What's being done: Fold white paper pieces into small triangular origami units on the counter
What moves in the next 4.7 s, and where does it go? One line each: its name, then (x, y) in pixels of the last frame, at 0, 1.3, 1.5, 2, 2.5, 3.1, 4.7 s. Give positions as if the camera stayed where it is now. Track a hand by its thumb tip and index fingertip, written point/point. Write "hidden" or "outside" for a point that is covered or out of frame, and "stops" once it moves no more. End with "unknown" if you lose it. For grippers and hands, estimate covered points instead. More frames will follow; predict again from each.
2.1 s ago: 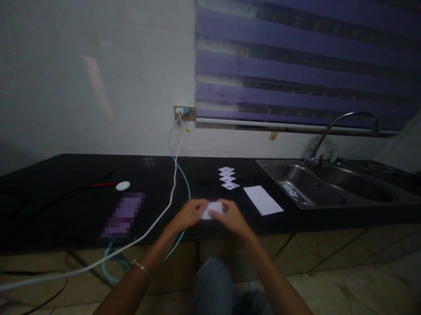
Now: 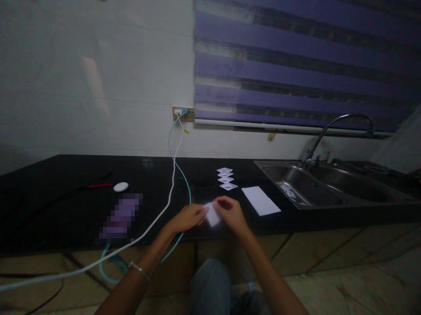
left hand: (208, 209)/(202, 223) (203, 202)/(200, 220) (203, 203)/(202, 218) (205, 204)/(202, 217) (207, 208)/(203, 218) stops
right hand: (215, 205)/(214, 203) (211, 217)/(205, 216) (210, 217)/(205, 216) (213, 212)/(210, 203) (210, 211)/(209, 210) (209, 214)/(211, 211) (213, 208)/(211, 202)

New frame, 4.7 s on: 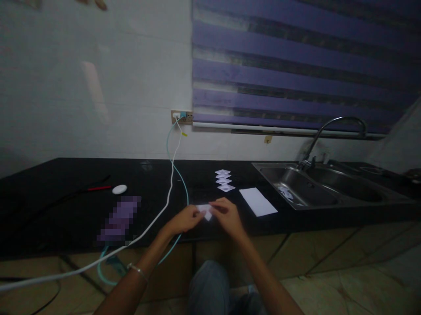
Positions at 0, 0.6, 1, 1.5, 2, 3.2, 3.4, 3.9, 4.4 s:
folded white paper: (207, 212) (206, 209) (205, 210) (202, 217) (208, 220) (209, 206) (208, 204) (208, 202) (207, 208)
left hand: (207, 212)/(203, 222) (209, 214)/(207, 221) (210, 215)/(201, 213) (205, 207)/(204, 219) (207, 212)/(204, 223) (206, 208)/(199, 223) (206, 206)/(200, 222) (205, 205)/(200, 221) (204, 207)/(203, 198)
right hand: (211, 209)/(209, 204) (211, 212)/(208, 204) (208, 213)/(208, 210) (211, 210)/(212, 210) (212, 209)/(211, 208) (214, 206)/(214, 193) (214, 208)/(213, 193) (213, 207)/(216, 204) (211, 210)/(210, 204)

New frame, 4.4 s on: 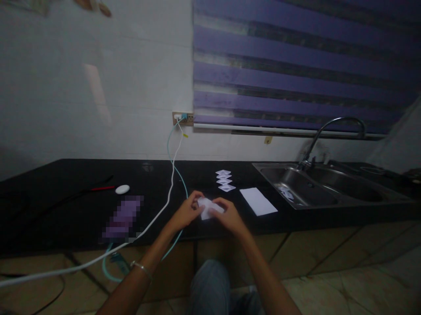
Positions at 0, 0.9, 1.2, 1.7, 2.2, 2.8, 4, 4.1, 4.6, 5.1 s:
left hand: (205, 206)/(204, 198) (207, 209)/(204, 206) (208, 215)/(206, 207) (208, 212)/(202, 217) (209, 211)/(208, 212) (205, 211)/(206, 207) (209, 217)/(209, 221) stops
right hand: (212, 209)/(211, 204) (212, 211)/(213, 206) (212, 210)/(214, 206) (213, 211)/(215, 208) (210, 213)/(211, 208) (214, 211)/(214, 206) (216, 209)/(214, 204) (215, 208)/(217, 193) (213, 209)/(212, 201) (215, 210)/(214, 206)

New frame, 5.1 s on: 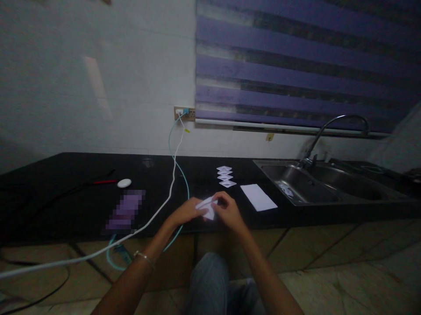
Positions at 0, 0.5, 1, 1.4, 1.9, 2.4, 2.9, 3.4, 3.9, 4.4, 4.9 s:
right hand: (215, 205)/(214, 201) (215, 205)/(217, 204) (212, 210)/(213, 209) (212, 212)/(212, 207) (214, 210)/(219, 194) (214, 209)/(215, 204) (212, 207)/(212, 206) (213, 209)/(211, 208) (212, 209)/(210, 207) (211, 208)/(210, 209) (216, 202)/(213, 206)

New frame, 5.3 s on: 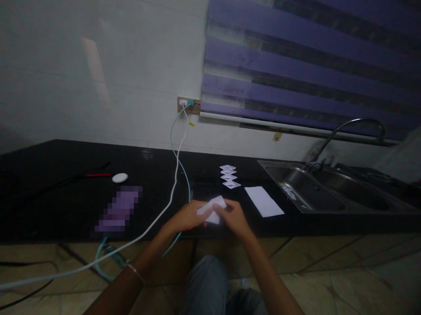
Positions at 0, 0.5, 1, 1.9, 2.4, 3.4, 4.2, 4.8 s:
folded white paper: (212, 209) (213, 212) (214, 210) (214, 208) (215, 199) stops
left hand: (214, 208)/(212, 218) (213, 211)/(209, 223) (213, 213)/(207, 224) (213, 214)/(209, 223) (209, 203)/(212, 198) (207, 197)/(209, 197) (207, 199)/(208, 201) (208, 197)/(209, 193)
right hand: (215, 206)/(212, 207) (221, 200)/(220, 214) (224, 199)/(224, 211) (216, 206)/(216, 208) (221, 202)/(219, 199) (226, 196)/(221, 198) stops

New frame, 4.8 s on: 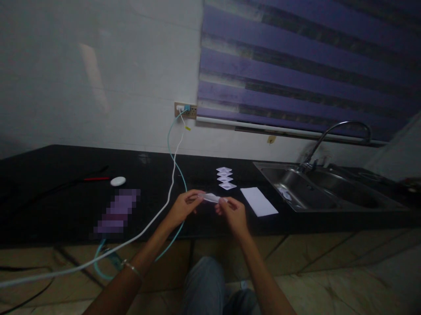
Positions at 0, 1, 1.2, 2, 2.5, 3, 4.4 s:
folded white paper: (210, 198) (210, 199) (209, 201) (209, 202) (210, 201) (208, 201) (205, 207)
left hand: (204, 198)/(206, 195) (206, 201)/(206, 194) (208, 205)/(208, 198) (207, 206)/(211, 211) (206, 205)/(210, 206) (205, 199)/(207, 210) (199, 192)/(206, 196)
right hand: (221, 199)/(218, 202) (218, 200)/(220, 198) (217, 202)/(218, 200) (217, 202)/(219, 202) (218, 200)/(218, 202) (215, 206)/(213, 201) (215, 216)/(216, 207)

